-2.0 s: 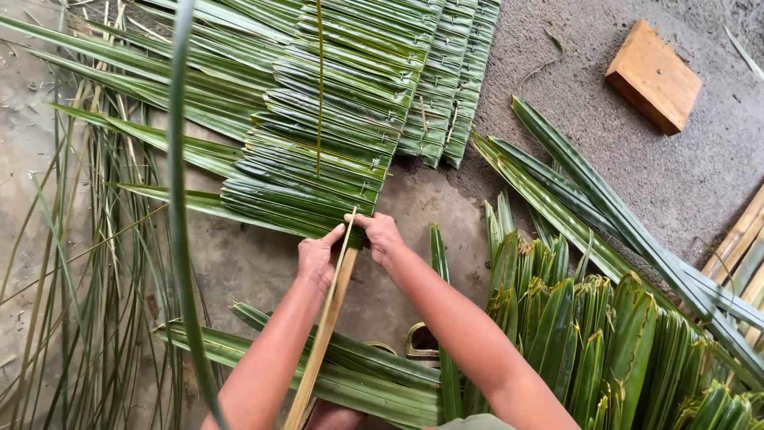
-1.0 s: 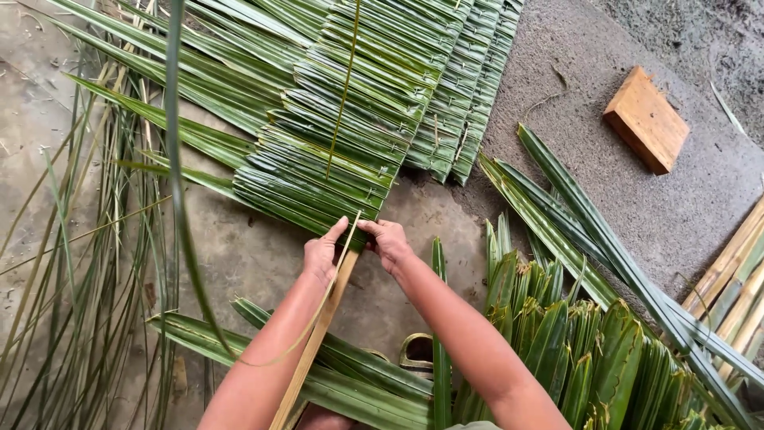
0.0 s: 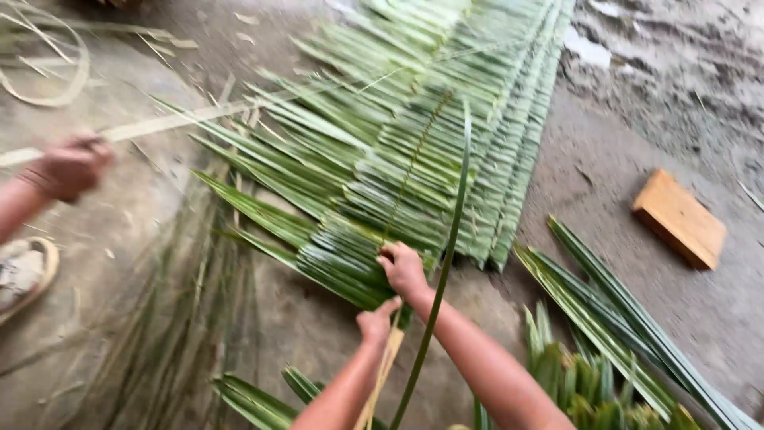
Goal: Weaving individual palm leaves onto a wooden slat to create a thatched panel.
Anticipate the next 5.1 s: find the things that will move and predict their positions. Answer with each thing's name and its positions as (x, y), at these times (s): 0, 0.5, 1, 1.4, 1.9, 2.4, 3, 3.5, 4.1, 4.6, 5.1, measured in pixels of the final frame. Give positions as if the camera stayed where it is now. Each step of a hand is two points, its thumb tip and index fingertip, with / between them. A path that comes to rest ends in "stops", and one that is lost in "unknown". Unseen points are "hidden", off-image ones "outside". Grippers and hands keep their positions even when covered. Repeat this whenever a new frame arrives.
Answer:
thin green stitching strip: (430, 328) (348, 304) (596, 218) (462, 274) (458, 275) (451, 269) (423, 257) (529, 318) (483, 267) (468, 369) (492, 365)
right hand: (378, 259)/(379, 252) (383, 246)/(387, 248) (428, 276)/(432, 276) (414, 288)/(416, 290) (405, 294)/(410, 295) (404, 296)/(409, 297) (398, 295)/(405, 296) (431, 296)/(430, 287) (399, 314)/(402, 316) (408, 307)/(418, 312) (404, 305)/(413, 313)

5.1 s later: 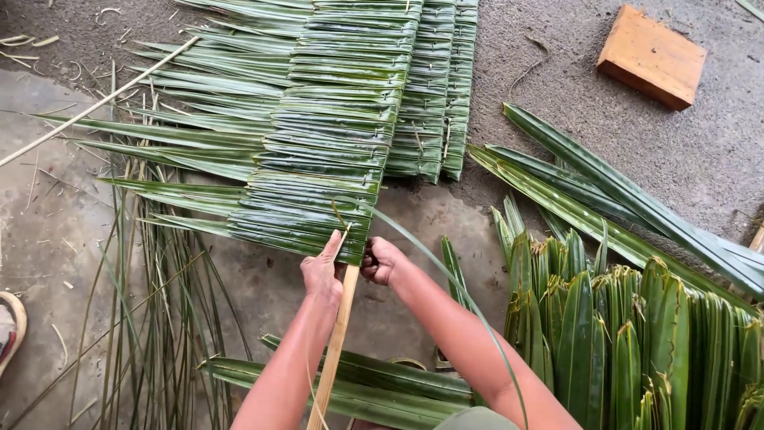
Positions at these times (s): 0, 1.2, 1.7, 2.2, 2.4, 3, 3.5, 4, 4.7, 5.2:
thin green stitching strip: (448, 272) (346, 248) (307, 326) (316, 256) (319, 230) (367, 266) (394, 227) (379, 253) (368, 209) (330, 271)
left hand: (343, 230)/(338, 247) (356, 235)/(351, 249) (346, 233)/(331, 261) (354, 233)/(347, 252) (344, 233)/(339, 252) (322, 223)/(317, 247) (332, 223)/(324, 241) (336, 227)/(330, 238) (345, 230)/(342, 244) (345, 226)/(330, 248)
right hand: (356, 242)/(365, 247) (347, 267)/(345, 266) (317, 361)/(318, 363) unknown

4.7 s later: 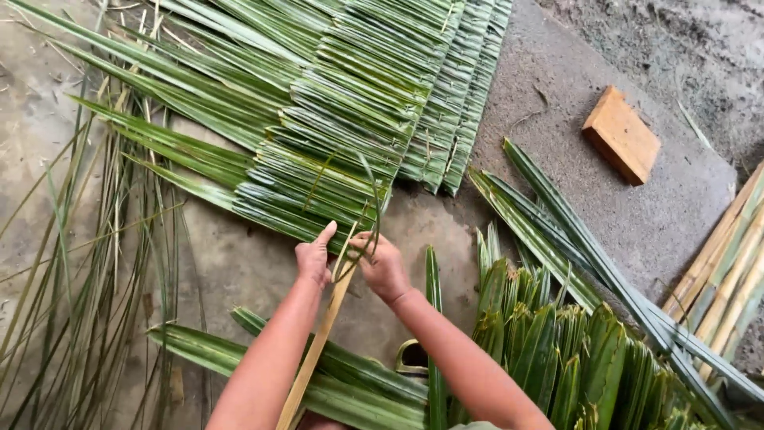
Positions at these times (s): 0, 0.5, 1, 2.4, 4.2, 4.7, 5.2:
thin green stitching strip: (377, 209) (356, 266) (310, 269) (385, 183) (418, 236) stops
left hand: (337, 224)/(326, 236) (339, 219)/(318, 238) (344, 223)/(324, 241) (348, 220)/(324, 244) (278, 350)/(279, 335) (264, 382)/(267, 366) outside/(277, 417)
right hand: (350, 253)/(347, 243) (327, 338)/(326, 321) (339, 343)/(322, 338) (313, 310)/(328, 348) unknown

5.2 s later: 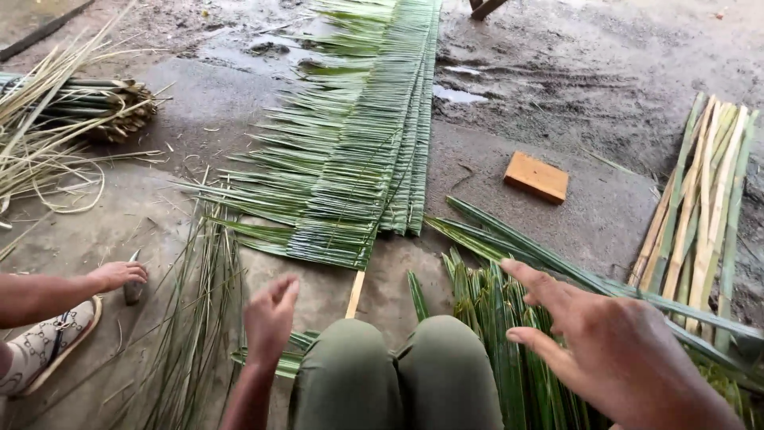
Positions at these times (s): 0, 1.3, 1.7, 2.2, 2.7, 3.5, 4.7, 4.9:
long green palm leaves: hidden outside outside outside (581, 407) (517, 353) stops
left hand: (297, 287)/(297, 277) (494, 291)/(487, 291) (492, 293)/(485, 295) (492, 297)/(485, 298) (505, 329)/(505, 322) (513, 308)/(516, 287) (517, 309)/(515, 291) (521, 307)/(517, 291)
right hand: (509, 345)/(505, 261) outside outside (596, 409)/(595, 404) (572, 314)/(570, 310) (566, 411)/(562, 403) (586, 401)/(594, 405) (597, 377)/(602, 382)

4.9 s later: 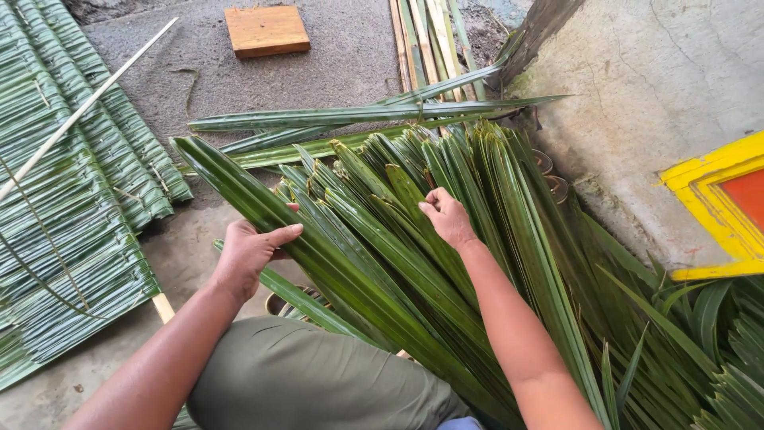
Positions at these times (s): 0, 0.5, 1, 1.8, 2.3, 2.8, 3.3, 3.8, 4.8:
long green palm leaves: (334, 275) (316, 256) (110, 190) (207, 306) (193, 316) (202, 321) (235, 282) (246, 275) (232, 276)
left hand: (309, 227)/(299, 209) (302, 215)/(290, 207) (16, 153)/outside (156, 329)/(162, 333) (149, 326)/(155, 330) (161, 331)/(165, 335) (164, 342)/(169, 350) (171, 326)/(171, 339) (177, 318)/(182, 331)
right hand: (419, 206)/(425, 206) (259, 180)/(281, 186) (87, 190)/(91, 172) (171, 325)/(174, 318) (159, 332)/(159, 323) (166, 333)/(162, 323) (201, 299)/(201, 294) (206, 291)/(205, 285) (199, 291)/(200, 287)

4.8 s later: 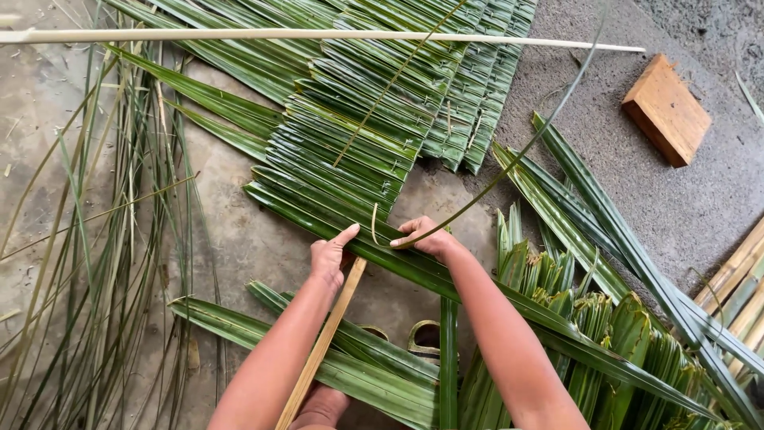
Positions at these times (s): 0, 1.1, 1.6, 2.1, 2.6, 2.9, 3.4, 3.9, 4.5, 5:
long green palm leaves: (418, 265) (418, 267) (421, 268) (415, 264) (424, 268) (428, 271) (423, 259) (407, 257) (284, 190) (289, 203)
left hand: (347, 234)/(333, 240) (360, 230)/(346, 238) (360, 231)/(346, 238) (359, 228)/(344, 241) (363, 228)/(345, 245) (363, 227)/(346, 242) (361, 224)/(347, 236) (332, 222)/(380, 244) (242, 172)/(227, 170) (372, 218)/(357, 228)
right hand: (389, 246)/(390, 241) (391, 248)/(394, 243) (390, 246)/(394, 242) (394, 248)/(401, 229) (383, 258)/(389, 250) (374, 244)/(386, 237) (360, 223)/(364, 225) (360, 221)/(364, 221) (367, 219)/(371, 218) (365, 221)/(370, 220)

